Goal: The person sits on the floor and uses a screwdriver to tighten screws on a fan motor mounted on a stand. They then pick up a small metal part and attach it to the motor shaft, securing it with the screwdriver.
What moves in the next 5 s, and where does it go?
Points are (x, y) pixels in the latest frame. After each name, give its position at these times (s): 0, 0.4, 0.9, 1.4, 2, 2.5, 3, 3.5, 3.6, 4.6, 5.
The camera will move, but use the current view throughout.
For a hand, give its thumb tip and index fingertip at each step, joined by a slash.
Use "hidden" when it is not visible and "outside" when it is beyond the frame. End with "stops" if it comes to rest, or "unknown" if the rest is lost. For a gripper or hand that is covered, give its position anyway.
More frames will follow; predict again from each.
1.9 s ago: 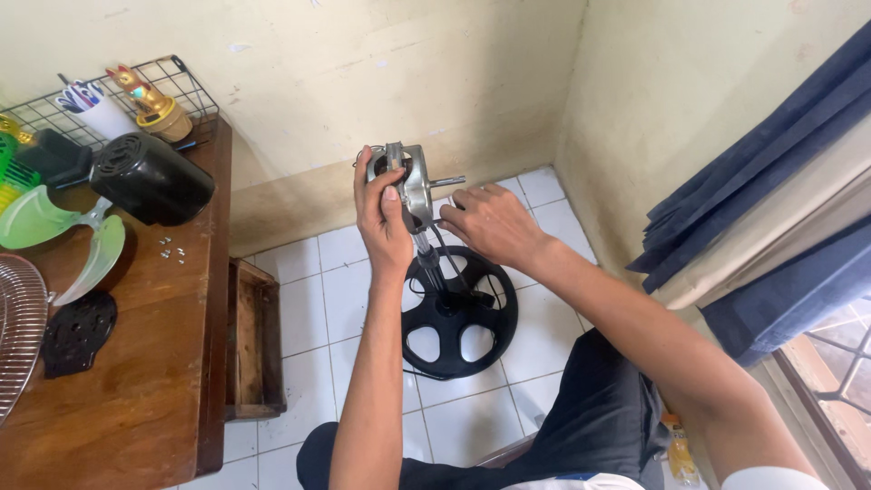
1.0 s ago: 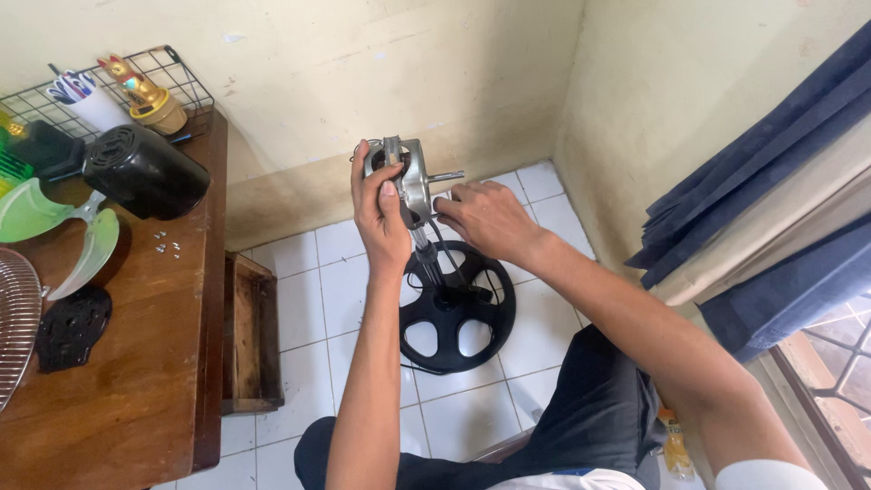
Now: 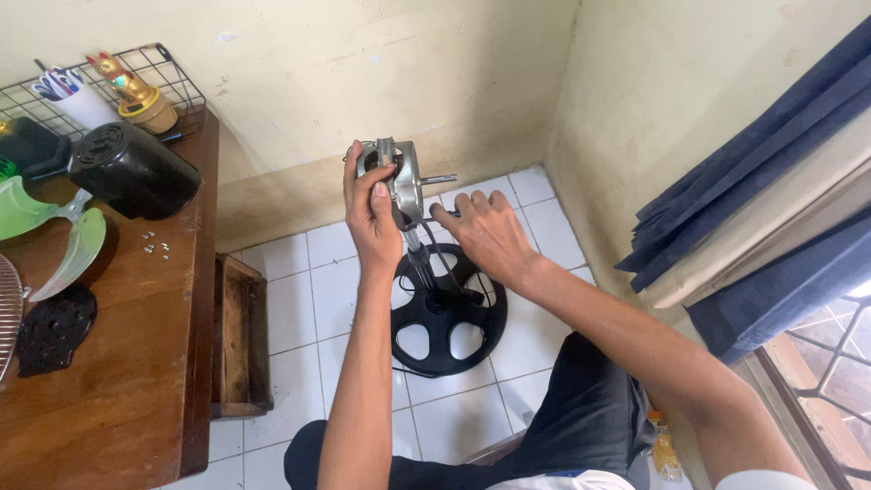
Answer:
black-handled screwdriver: (450, 215) (449, 217) (449, 217) (447, 218) (445, 219) (442, 217) (439, 221) (440, 224) (442, 226) (432, 235) (432, 238)
left hand: (377, 182)/(392, 169) (377, 181)/(393, 168) (377, 181)/(392, 166) (376, 180)/(392, 167) (374, 181)/(390, 167) (373, 180)/(388, 166) (367, 182)/(363, 150) (366, 180)/(368, 155) stops
right hand: (465, 226)/(447, 210) (462, 219)/(462, 217) (445, 230)/(448, 214) (436, 225)/(466, 222) (429, 227)/(447, 218) (426, 234)/(450, 217) (430, 239)/(430, 215) (422, 234)/(433, 231) (428, 237)/(445, 227) (419, 233)/(436, 254) (426, 248)/(437, 228)

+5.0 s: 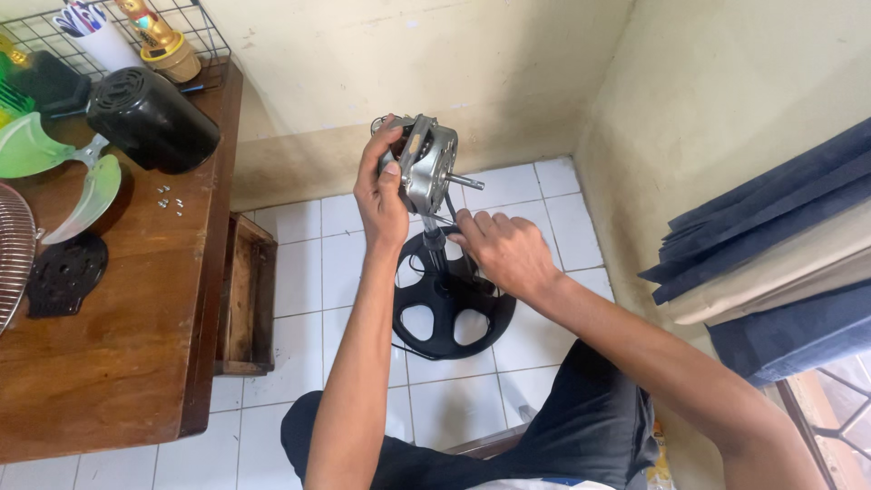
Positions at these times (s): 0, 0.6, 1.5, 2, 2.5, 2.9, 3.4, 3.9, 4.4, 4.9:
right hand: (453, 239)/(467, 219) (455, 240)/(476, 231) (450, 222)/(476, 243) (458, 240)/(478, 228) (452, 220)/(477, 247) (458, 210)/(476, 252) (450, 227)/(476, 229) (453, 224)/(472, 247) (449, 225)/(469, 244) (455, 222)/(486, 218)

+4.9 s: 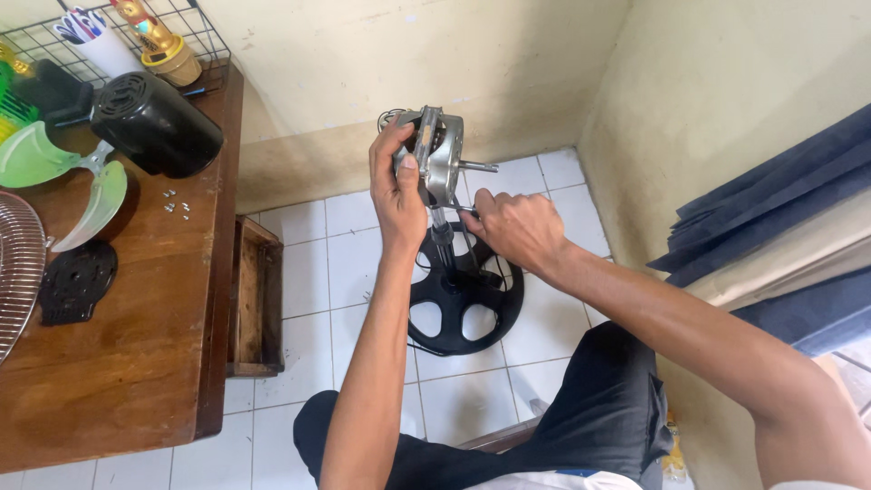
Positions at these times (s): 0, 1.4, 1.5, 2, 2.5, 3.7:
right hand: (461, 216)/(492, 212) (459, 214)/(478, 233) (467, 223)/(491, 216) (466, 216)/(491, 224) stops

